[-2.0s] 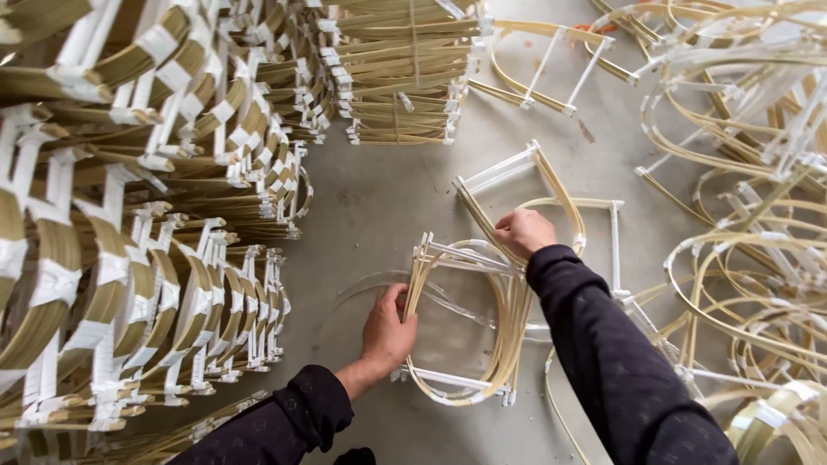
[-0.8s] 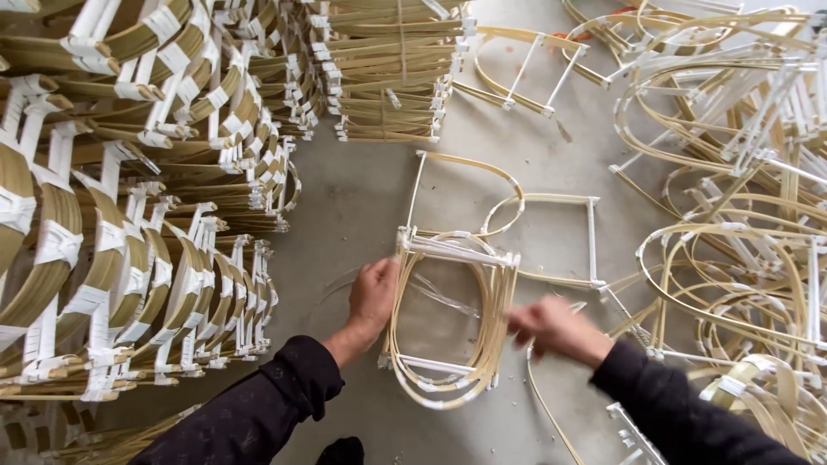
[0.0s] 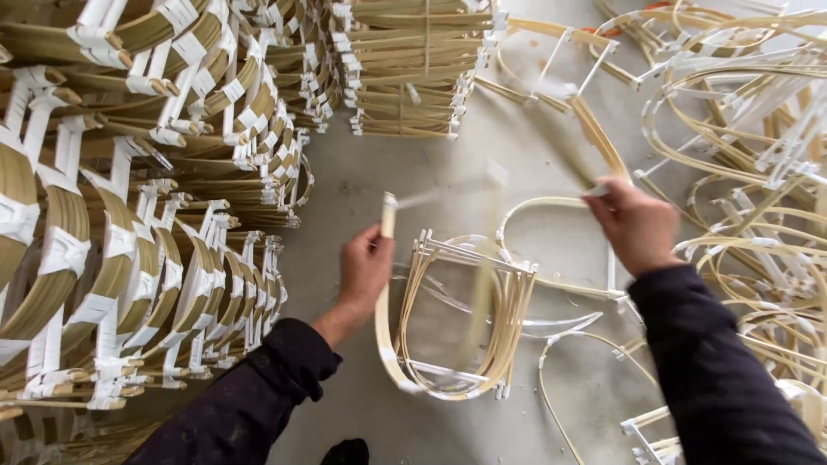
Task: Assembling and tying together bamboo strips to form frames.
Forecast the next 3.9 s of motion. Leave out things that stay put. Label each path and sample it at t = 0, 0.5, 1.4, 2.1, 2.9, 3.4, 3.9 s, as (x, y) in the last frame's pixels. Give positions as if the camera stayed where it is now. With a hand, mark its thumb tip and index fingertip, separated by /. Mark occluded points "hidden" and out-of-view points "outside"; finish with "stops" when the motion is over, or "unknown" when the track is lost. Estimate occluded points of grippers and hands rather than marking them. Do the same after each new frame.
U-shaped bamboo frame: (439, 287) (233, 274) (466, 336) hidden hidden hidden hidden
U-shaped bamboo frame: (569, 123) (515, 314) (461, 329) hidden hidden hidden hidden
U-shaped bamboo frame: (558, 245) (558, 245) (559, 247) (468, 324) (469, 316) stops
U-shaped bamboo frame: (553, 62) (553, 62) (553, 62) (553, 62) (553, 62) (553, 62) (563, 98)
left hand: (391, 239)/(397, 234) (310, 199)/(329, 188) (425, 281)/(416, 256) (386, 254)/(392, 255) (397, 213)/(396, 201) stops
right hand: (585, 197)/(599, 185) (541, 224)/(527, 211) (564, 285)/(563, 281) (556, 328)/(528, 336) (514, 148)/(527, 124) (502, 119)/(522, 77) (549, 143)/(559, 146)

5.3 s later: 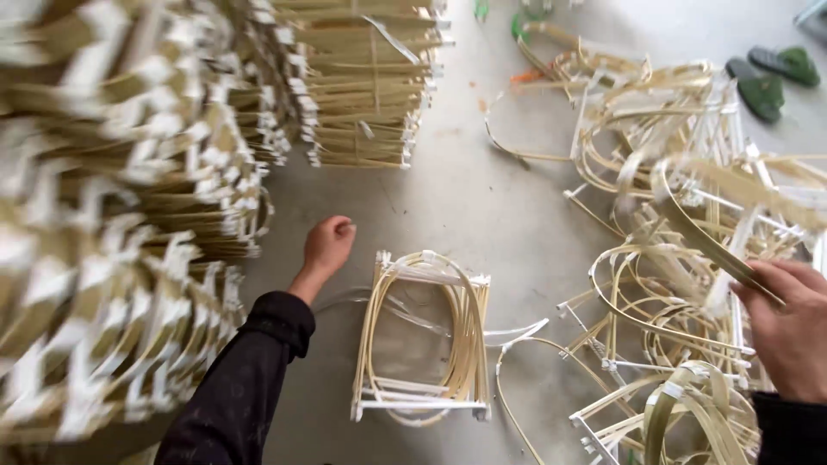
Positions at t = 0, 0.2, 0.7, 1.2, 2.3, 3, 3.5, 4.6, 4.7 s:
U-shaped bamboo frame: (737, 226) (688, 219) (610, 278) stops
clear plastic tying strip: (368, 297) (368, 297) (368, 297) (368, 297) (381, 302) (367, 329) (355, 309) (371, 290) (371, 291)
left hand: (351, 225)/(348, 220) (348, 238)/(343, 236) (330, 275)/(340, 283) (353, 282)/(348, 274) (366, 314)/(363, 296) (321, 323)/(323, 319) (340, 322)/(363, 320) (355, 306)/(363, 302) (355, 310)/(362, 305)
right hand: (733, 280)/(743, 271) (687, 324)/(691, 311) (494, 358)/(486, 311) (501, 349)/(492, 330) (551, 304)/(541, 296) (427, 337)/(423, 323) (410, 324)/(410, 321) (412, 337)/(426, 334) (414, 328)/(411, 317)

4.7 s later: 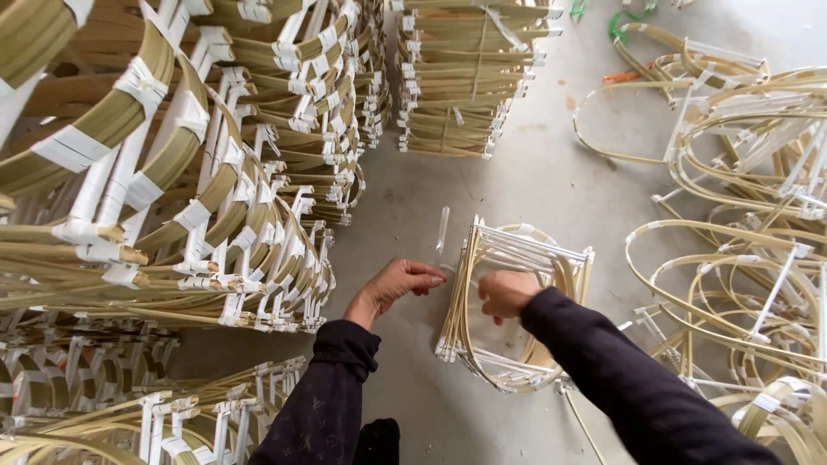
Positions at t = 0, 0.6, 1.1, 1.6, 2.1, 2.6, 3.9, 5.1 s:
clear plastic tying strip: (452, 269) (478, 278) (474, 277) (485, 282) (486, 282) (469, 289) (465, 290) (463, 275)
left hand: (439, 283)/(444, 280) (442, 281)/(448, 276) (470, 278)/(470, 277) (481, 278)/(486, 276) (476, 288)/(481, 284) (438, 269)/(443, 280) (465, 296)/(462, 283) (458, 274)/(458, 271)
right hand: (489, 308)/(486, 299) (535, 272)/(526, 265) (486, 275)/(480, 269) (487, 289)/(478, 277) (488, 285)/(487, 295) (501, 272)/(499, 279) (471, 287)/(469, 281) (469, 282)/(465, 281)

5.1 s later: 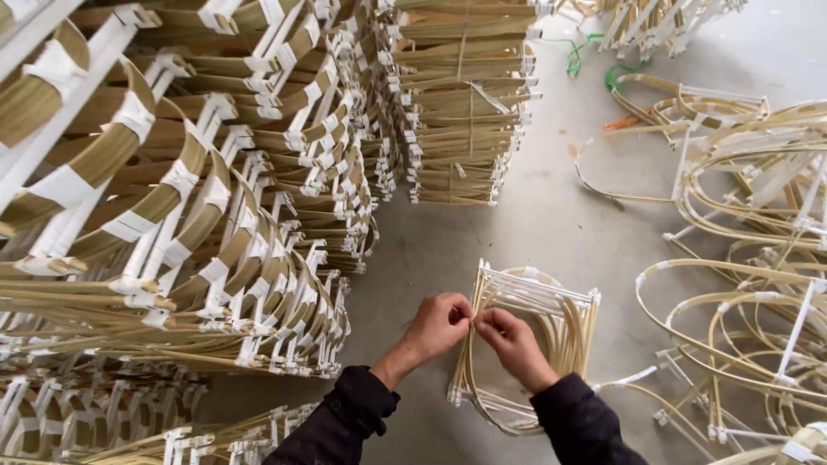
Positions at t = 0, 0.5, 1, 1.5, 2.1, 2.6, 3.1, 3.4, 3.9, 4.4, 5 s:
clear plastic tying strip: (473, 319) (474, 322) (493, 310) stops
clear plastic tying strip: (627, 380) (627, 380) (627, 380) (577, 371) (592, 355) (584, 353) (624, 348) (612, 349) (622, 343) (624, 342) (616, 344)
left hand: (468, 318)/(468, 315) (471, 322)/(463, 321) (536, 349)/(537, 330) (528, 350)/(529, 340) (514, 353)/(519, 344) (543, 342)/(529, 343) (626, 381)/(625, 361) (617, 370)/(617, 369) (611, 368)/(609, 364) (616, 368)/(626, 365) (588, 344)/(593, 358)
right hand: (480, 325)/(476, 324) (482, 321)/(475, 321) (590, 277)/(587, 259) (585, 378)/(594, 367) (625, 349)/(622, 344) (624, 344)/(616, 341) (628, 362)/(621, 357) (627, 352)/(621, 338) (638, 333)/(633, 321) (610, 350)/(602, 354) (615, 344)/(607, 350)

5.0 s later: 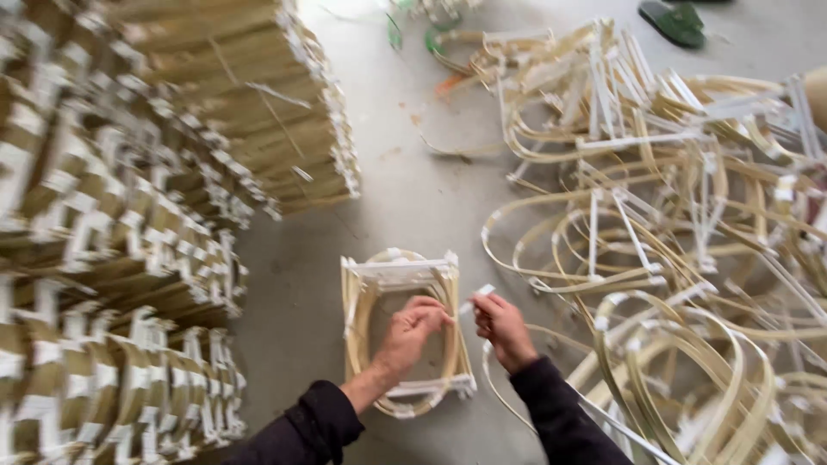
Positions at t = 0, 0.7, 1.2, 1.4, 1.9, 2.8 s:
clear plastic tying strip: (472, 301) (460, 329) (475, 297) (475, 298) (476, 294) (458, 310)
left hand: (440, 312)/(451, 323) (447, 313)/(444, 335) (474, 292)/(473, 300) (478, 294)/(474, 301) (456, 304)/(455, 304) (452, 304)/(453, 301)
right hand: (480, 298)/(475, 306) (477, 296)/(474, 305) (483, 307)/(471, 291) (462, 310)/(453, 303) (477, 313)/(474, 305) (465, 311)/(452, 310)

